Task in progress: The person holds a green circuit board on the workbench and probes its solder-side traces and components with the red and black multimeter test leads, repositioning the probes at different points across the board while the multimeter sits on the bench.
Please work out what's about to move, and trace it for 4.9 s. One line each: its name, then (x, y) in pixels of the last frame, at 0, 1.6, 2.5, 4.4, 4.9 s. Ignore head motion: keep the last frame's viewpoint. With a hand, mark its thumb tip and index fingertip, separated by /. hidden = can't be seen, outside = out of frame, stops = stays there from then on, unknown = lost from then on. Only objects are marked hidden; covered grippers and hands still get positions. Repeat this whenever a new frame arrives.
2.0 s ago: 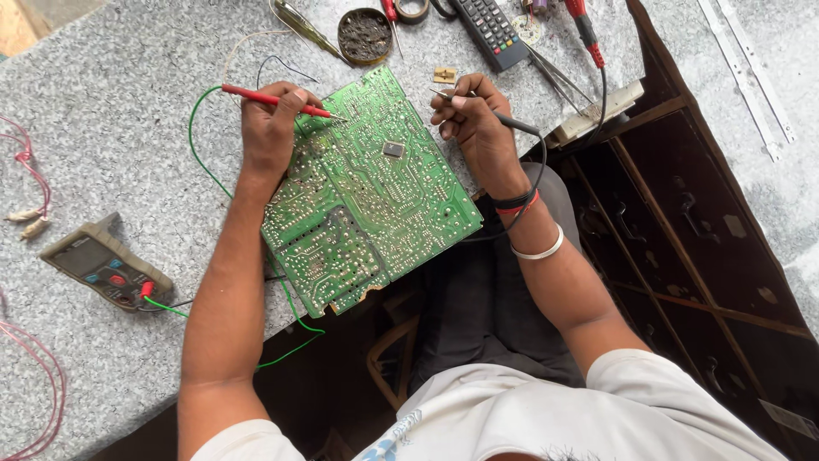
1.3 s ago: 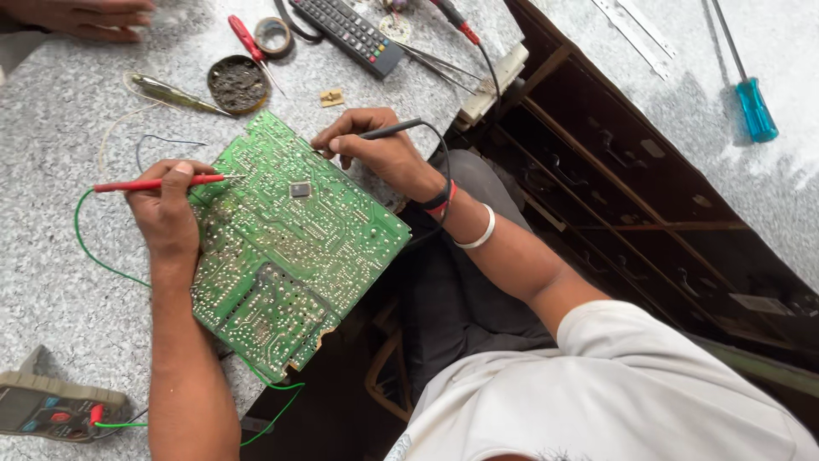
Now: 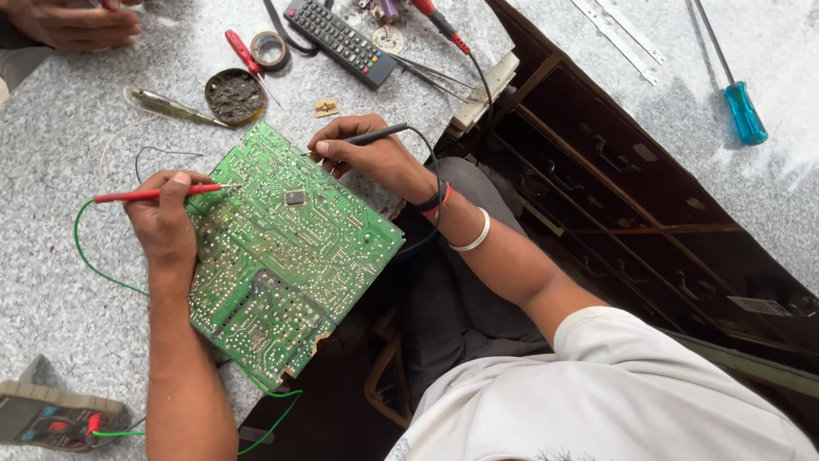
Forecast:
red multimeter probe: (159, 193) (168, 183) (179, 181) hidden hidden
black multimeter probe: (365, 137) (368, 128) (370, 117) (337, 116) (344, 114)
right hand: (322, 145)/(314, 149) (328, 131)/(315, 137) (337, 117)/(318, 111) (327, 120)/(324, 136) (329, 121)/(327, 136)

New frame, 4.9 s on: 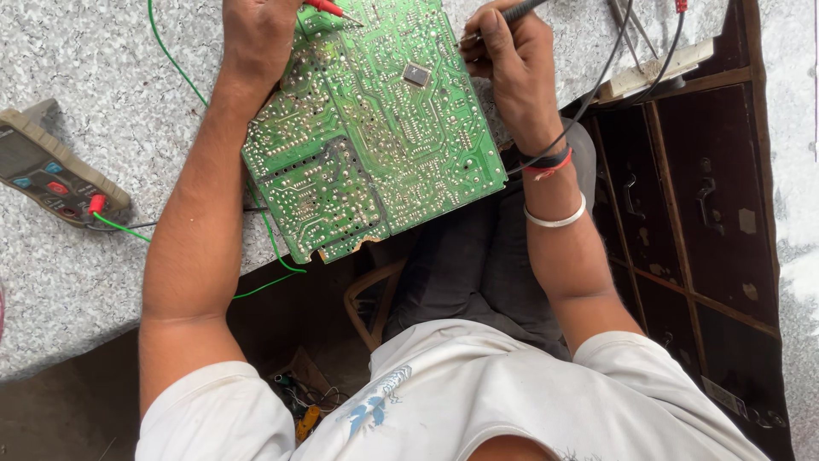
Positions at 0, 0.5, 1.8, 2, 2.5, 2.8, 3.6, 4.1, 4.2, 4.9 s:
red multimeter probe: hidden (317, 2) outside outside outside outside outside outside stops
black multimeter probe: (509, 15) (510, 8) outside outside (520, 15) (518, 13) (555, 29) (535, 35) (534, 30) (529, 28)
right hand: (490, 14)/(470, 30) (485, 10)/(470, 23) (482, 9)/(468, 21) (481, 14)/(468, 24) (464, 28)/(449, 34) (460, 28)/(444, 33) (508, 20)/(484, 2) (485, 26)/(467, 16) (485, 21)/(466, 12) (479, 21)/(461, 20)

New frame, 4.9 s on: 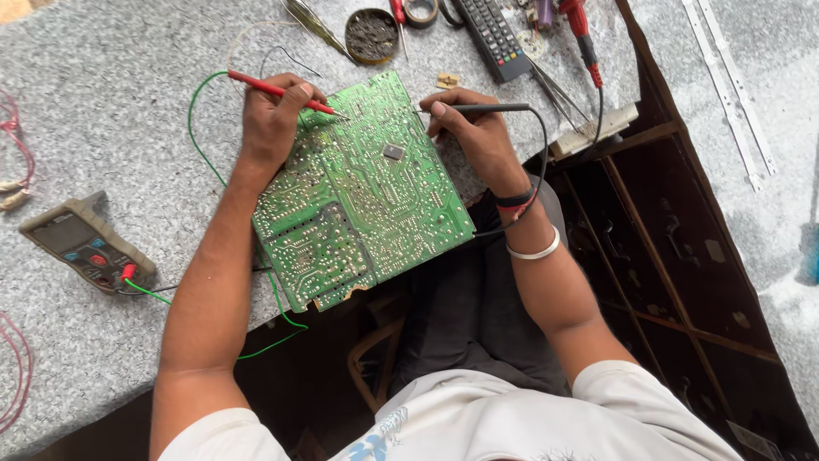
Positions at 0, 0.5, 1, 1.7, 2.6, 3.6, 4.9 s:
red multimeter probe: (283, 93) (283, 92) (283, 92) (284, 92) (282, 90) (310, 103) (280, 92)

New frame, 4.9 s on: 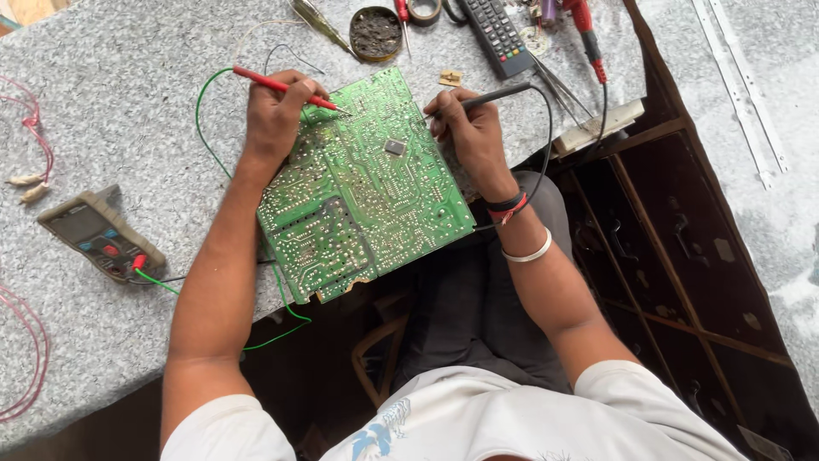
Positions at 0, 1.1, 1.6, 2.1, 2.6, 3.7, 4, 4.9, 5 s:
red multimeter probe: (285, 88) (246, 96) (239, 93) (249, 89) (239, 89) (259, 81) (260, 80) (272, 75) (272, 75)
black multimeter probe: (484, 99) (449, 121) (447, 128) (445, 125) (441, 108) (489, 104) stops
green circuit board: (362, 187) (338, 186) (340, 196) (343, 196) (345, 186) (367, 175) stops
left hand: (308, 81)/(321, 95) (256, 90)/(268, 107) (262, 87)/(276, 103) (272, 79)/(288, 100) (259, 79)/(280, 95) (263, 64)/(297, 75) (272, 63)/(301, 79) (313, 72)/(309, 71) (314, 72)/(309, 68)
right hand: (441, 97)/(428, 114) (412, 127)/(399, 115) (412, 132)/(398, 117) (406, 131)/(398, 116) (403, 117)/(398, 100) (444, 100)/(433, 102) (443, 105)/(433, 104) (436, 109)/(431, 104) (436, 109)/(430, 104)

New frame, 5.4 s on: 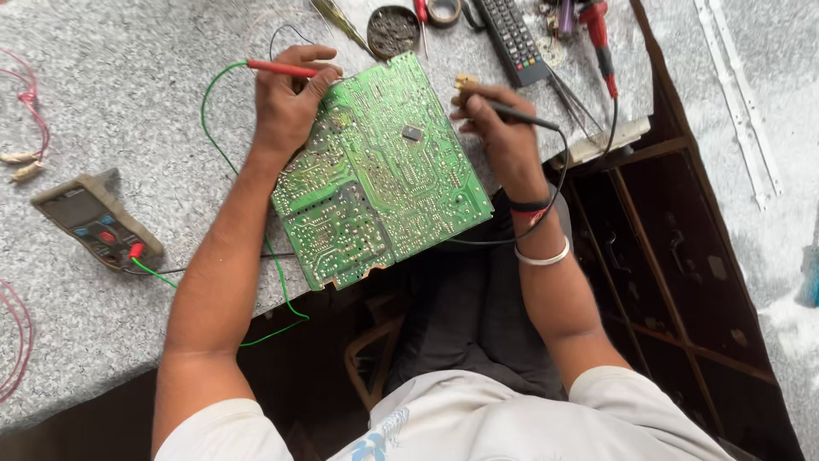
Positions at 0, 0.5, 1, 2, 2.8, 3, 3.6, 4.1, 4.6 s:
red multimeter probe: (292, 70) (330, 78) (331, 80) (296, 67) (295, 68) (293, 69) (298, 69) (286, 72) (264, 74)
black multimeter probe: (511, 113) (509, 116) (505, 117) (491, 123) (482, 111) (477, 118) (476, 120) (475, 134) (452, 134)
green circuit board: (377, 173) (376, 173) (376, 174) (377, 176) (375, 179) (375, 180) (376, 180) (369, 183) (350, 184)
left hand: (337, 71)/(330, 54) (331, 75)/(324, 75) (332, 76)/(325, 81) (337, 73)/(333, 71) (338, 73)/(335, 71) (337, 74)/(334, 70) (340, 73)/(337, 71) (329, 77)/(328, 75) (302, 88)/(300, 85)
right hand: (471, 103)/(461, 90) (469, 109)/(459, 95) (461, 109)/(452, 101) (454, 113)/(450, 104) (445, 109)/(439, 102) (443, 105)/(441, 102) (445, 104)/(444, 102) (444, 117)/(446, 110) (436, 123)/(437, 110)

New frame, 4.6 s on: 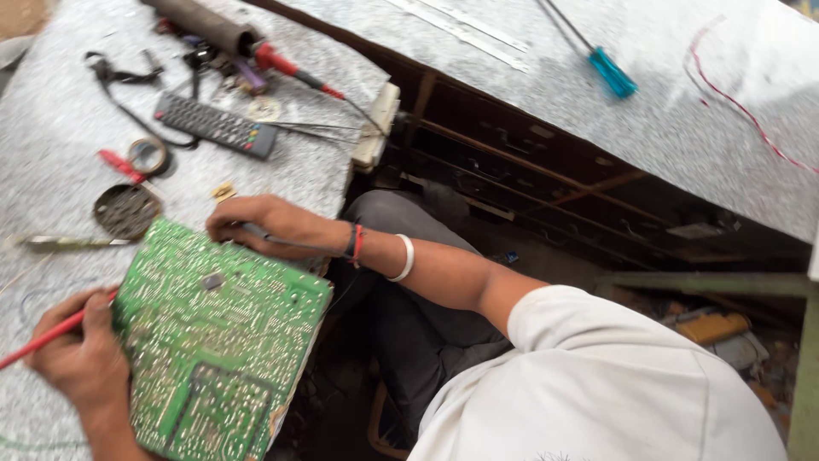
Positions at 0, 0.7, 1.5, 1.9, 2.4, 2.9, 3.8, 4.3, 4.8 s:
red multimeter probe: (54, 333) (62, 327) (54, 328) (65, 317) (67, 305) (56, 320) (50, 319) (69, 297) (67, 295)
black multimeter probe: (246, 236) (249, 230) (253, 228) (259, 216) (256, 205) (256, 200) (259, 204) (271, 208) (271, 179)
green circuit board: (215, 341) (211, 337) (219, 343) (228, 325) (228, 311) (225, 311) (225, 310) stops
left hand: (103, 307)/(100, 306) (100, 302)/(99, 301) (104, 294)/(101, 295) (107, 283)/(106, 282) (105, 275)/(103, 275) (92, 280)/(91, 283) (85, 282)/(82, 284) (105, 270)/(104, 271) (111, 263)/(108, 263)
right hand: (223, 241)/(212, 233) (225, 242)/(213, 236) (226, 235)/(216, 230) (236, 225)/(230, 222) (227, 217)/(225, 218) (226, 210)/(228, 213) (219, 212)/(227, 214) (225, 213)/(231, 212) (235, 160)/(220, 185)

